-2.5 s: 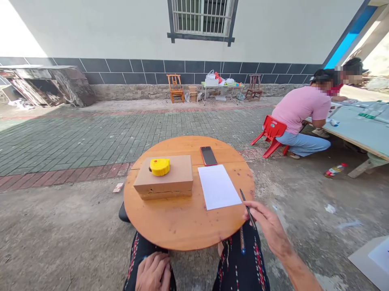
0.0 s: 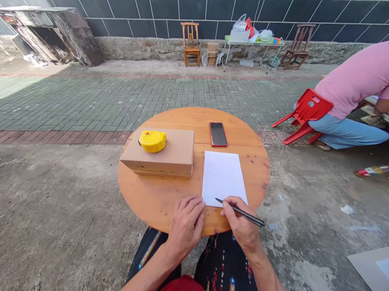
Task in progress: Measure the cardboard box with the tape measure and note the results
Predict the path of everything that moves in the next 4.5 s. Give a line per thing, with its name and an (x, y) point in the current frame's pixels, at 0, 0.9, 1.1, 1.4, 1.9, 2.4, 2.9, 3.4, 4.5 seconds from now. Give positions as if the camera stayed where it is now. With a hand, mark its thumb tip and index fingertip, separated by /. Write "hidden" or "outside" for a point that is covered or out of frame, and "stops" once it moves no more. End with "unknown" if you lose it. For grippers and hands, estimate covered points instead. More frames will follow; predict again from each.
left hand: (200, 212)/(206, 205) (203, 214)/(210, 205) (203, 213)/(210, 205) (204, 213)/(210, 205) (204, 213)/(210, 205) (205, 214)/(212, 206) stops

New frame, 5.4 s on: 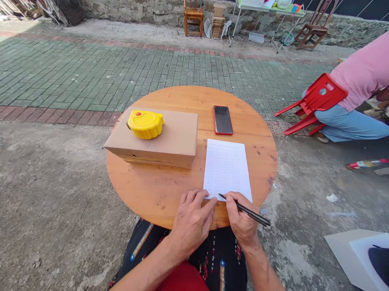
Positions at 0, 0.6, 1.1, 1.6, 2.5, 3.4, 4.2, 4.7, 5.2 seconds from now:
black pen: (245, 210) (247, 211) (250, 211) (247, 212) (254, 214) (249, 211) (249, 213) (253, 209) (230, 175)
left hand: (210, 208)/(218, 200) (211, 207)/(218, 200) (212, 209)/(219, 200) (212, 209)/(219, 200) (211, 208)/(218, 200) (212, 208)/(218, 200) (211, 208)/(219, 200) (211, 209)/(219, 201) (205, 207)/(211, 194)
right hand: (230, 196)/(224, 199) (231, 197)/(226, 201) (234, 196)/(229, 199) (232, 197)/(226, 200) (238, 198)/(231, 201) (234, 197)/(227, 200) (234, 198)/(227, 203) (240, 195)/(239, 189) (234, 171)/(225, 164)

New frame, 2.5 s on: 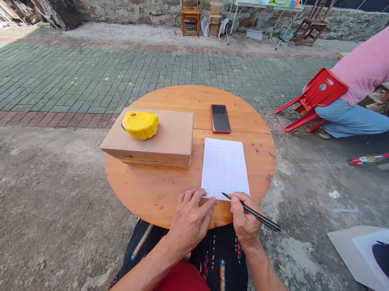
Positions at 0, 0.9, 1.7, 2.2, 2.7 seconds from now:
black pen: (251, 212) (246, 210) (246, 211) (251, 207) (227, 174)
left hand: (209, 207)/(216, 199) (209, 207)/(216, 199) (209, 207)/(216, 199) (209, 208)/(216, 200) (203, 206)/(208, 193)
right hand: (235, 197)/(228, 199) (231, 196)/(225, 198) (231, 197)/(225, 202) (238, 194)/(236, 188) (232, 169)/(222, 162)

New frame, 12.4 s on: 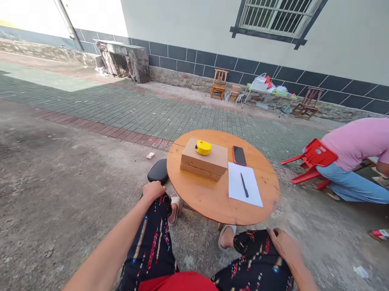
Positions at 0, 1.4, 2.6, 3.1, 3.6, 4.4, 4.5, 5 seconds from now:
yellow tape measure: (204, 147) (222, 150) (250, 191) (215, 253) (232, 240) (241, 163) (243, 164) (244, 169)
left hand: (164, 188)/(160, 186) (161, 176)/(162, 171) (181, 179)/(175, 169) (211, 234)/(202, 242) (199, 207)/(189, 220) (187, 149)/(182, 154) (188, 149)/(182, 155) (192, 149)/(184, 155)
right hand: (270, 229)/(272, 236) (212, 143)/(213, 143) (263, 183)/(253, 178) (230, 243)/(214, 235) (246, 242)/(232, 228) (240, 158)/(240, 156) (243, 159)/(242, 157) (246, 162)/(244, 162)

